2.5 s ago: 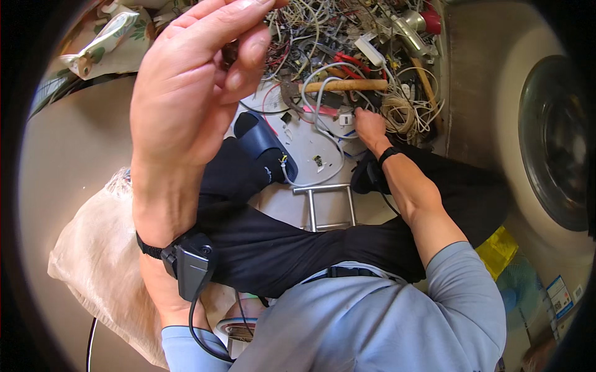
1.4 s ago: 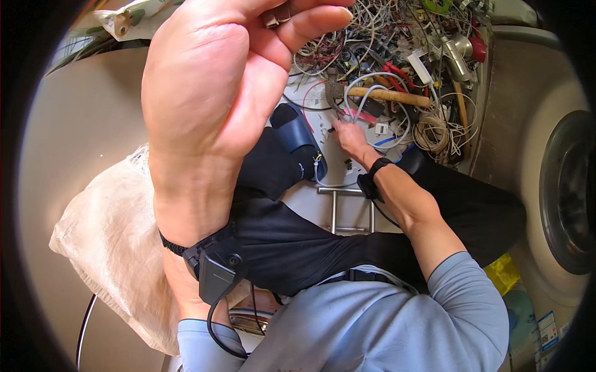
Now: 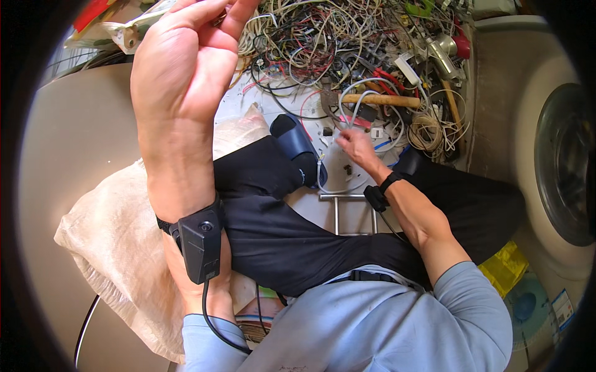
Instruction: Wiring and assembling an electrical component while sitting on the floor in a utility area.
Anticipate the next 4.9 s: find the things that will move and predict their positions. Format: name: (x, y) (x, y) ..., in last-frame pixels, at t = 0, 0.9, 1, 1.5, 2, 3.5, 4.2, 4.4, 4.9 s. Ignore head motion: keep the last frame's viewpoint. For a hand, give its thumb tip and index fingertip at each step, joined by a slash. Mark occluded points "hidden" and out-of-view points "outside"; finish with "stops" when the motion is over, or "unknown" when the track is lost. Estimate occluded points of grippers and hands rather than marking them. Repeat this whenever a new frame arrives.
wooden-handled claw hammer: (371, 100) (392, 95) (391, 90) (402, 85) (390, 95) (361, 124) (361, 124) (352, 119) (355, 123)
white power strip with grey cord: (407, 69) (407, 69) (407, 69) (407, 69) (407, 69) (431, 81) (455, 85) (455, 87) (452, 95)
small brass contact pieces: hidden (224, 9) (222, 10) (231, 10) (239, 10) (262, 8) (284, 16) (293, 13) (301, 11)
right hand: (338, 138)/(341, 135) (406, 103)/(406, 93) (410, 102)/(411, 90) (418, 99)/(423, 92) (409, 107)/(411, 100) (428, 88)/(431, 81) (360, 138)/(362, 132) (338, 130)/(335, 122) (334, 126)/(333, 119)

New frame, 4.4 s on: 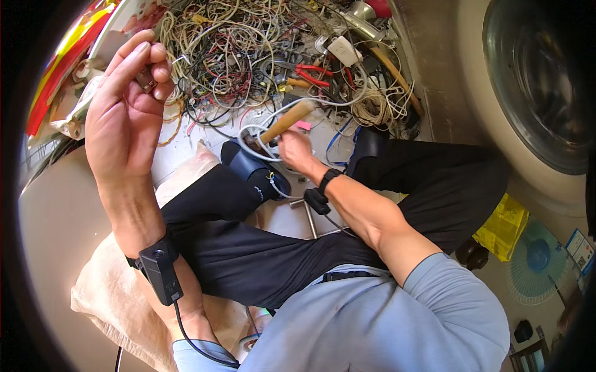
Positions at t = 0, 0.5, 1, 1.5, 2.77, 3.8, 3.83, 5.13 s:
wooden-handled claw hammer: (282, 125) (276, 130) (293, 112) stops
white power strip with grey cord: (344, 51) (352, 60) (346, 61) stops
small brass contact pieces: (145, 80) (154, 71) (153, 77) (152, 85) hidden (301, 100) (301, 100) (264, 98)
left hand: (131, 54)/(149, 33) (140, 44)/(158, 27) (147, 45)/(155, 29) (154, 52)/(159, 30) (268, 69)/(272, 58) (295, 103)/(304, 98) (295, 103)/(303, 99) (234, 65)/(279, 64)
right hand: (280, 138)/(276, 131) (274, 136)/(271, 129) (329, 166)/(328, 170) (337, 198)/(336, 196) (304, 128)/(305, 128) (308, 98)/(302, 88) (307, 99)/(302, 89) (308, 68)/(299, 67)

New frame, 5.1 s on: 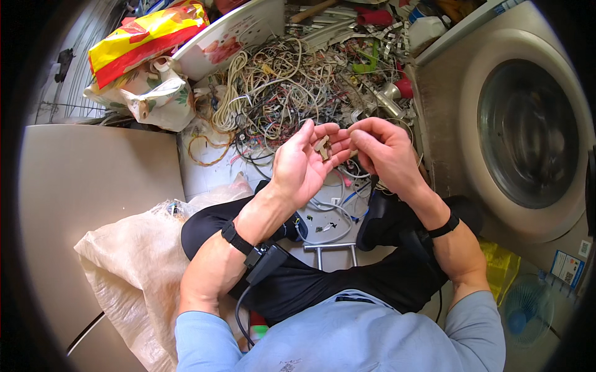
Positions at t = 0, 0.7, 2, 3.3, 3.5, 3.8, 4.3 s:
wooden-handled claw hammer: (324, 167) (324, 167) (324, 167) (324, 167) (324, 167) (324, 167) (332, 182)
left hand: (308, 120)/(336, 128) (314, 121)/(342, 123) (362, 122)/(368, 128) (311, 91)/(315, 94) (317, 128)/(317, 132) (319, 169)/(313, 164) (318, 188)/(318, 180)
right hand: (355, 134)/(348, 132) (330, 152)/(332, 147) unknown

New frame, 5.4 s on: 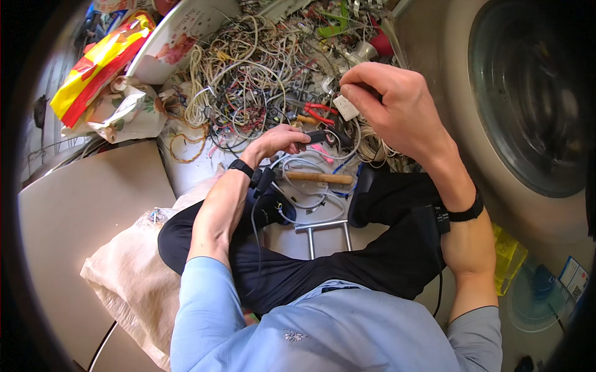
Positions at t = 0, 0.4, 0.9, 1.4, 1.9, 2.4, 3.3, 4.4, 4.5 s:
black power adapter: (315, 137) (285, 347) (143, 298) (130, 229) (171, 189) (177, 176) (314, 129) hidden hidden
left hand: (308, 139)/(305, 144) (283, 139)/(284, 154) (261, 119)/(288, 145) (262, 118)/(273, 137) (283, 118)/(290, 111) (275, 106)/(293, 118) (244, 92)/(244, 89) (233, 96)/(227, 88) (235, 94)/(229, 86)
right hand: (349, 89)/(352, 84) (327, 165)/(314, 123) (304, 130)/(308, 145) (307, 113)/(306, 135) (313, 108)/(313, 133) (315, 100)/(324, 133) (345, 97)/(358, 113) (307, 162)/(309, 157) (306, 162)/(308, 158)

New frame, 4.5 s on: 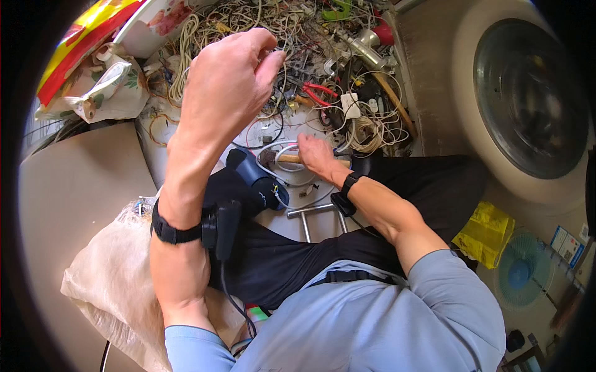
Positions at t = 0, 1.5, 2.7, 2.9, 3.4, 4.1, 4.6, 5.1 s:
white power strip with grey cord: (350, 105) (346, 120) (321, 108) (303, 102) (311, 149) (306, 161) (308, 151) (305, 148)
red and black screwdriver: hidden hidden hidden hidden hidden (375, 128) (380, 144) (377, 146)
left hand: (282, 53)/(271, 44) (324, 140)/(328, 130) (340, 163)/(331, 85) (329, 138)/(315, 105) (331, 164)/(308, 123) (323, 159)/(314, 135) (321, 148)/(317, 133) (320, 144)/(315, 133)
right hand: (304, 143)/(305, 139) (347, 106)/(340, 113) (346, 131)/(312, 99) (329, 109)/(306, 92) (334, 155)/(310, 139) (393, 67)/(375, 66) (419, 85)/(397, 87) (415, 88)/(395, 92)

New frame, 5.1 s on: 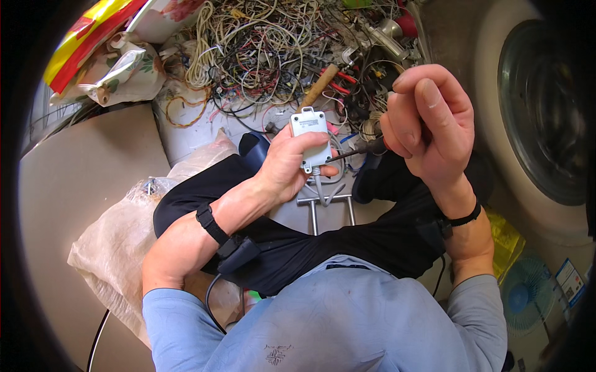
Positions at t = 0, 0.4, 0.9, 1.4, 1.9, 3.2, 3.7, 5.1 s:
white power strip with grey cord: (311, 139) (310, 135) (309, 130) (306, 127) (275, 106) (275, 96) (268, 97) (254, 84)
red and black screwdriver: (372, 147) (377, 144) (377, 138) (370, 138) (340, 126) (333, 133) (319, 129) (336, 91)
left hand: (326, 137)/(324, 123) (323, 132)/(320, 120) (322, 126)/(320, 116) (320, 123)/(318, 113) (296, 106)/(289, 99) (300, 112)/(286, 99) (291, 115)/(284, 96) (277, 92)/(275, 88)
right hand: (423, 84)/(398, 87) (436, 81)/(411, 80) (440, 80)/(412, 77) (413, 95)/(396, 92) (354, 114)/(358, 118) (335, 125)/(328, 142) (330, 140)/(341, 139) (341, 66)/(350, 70)

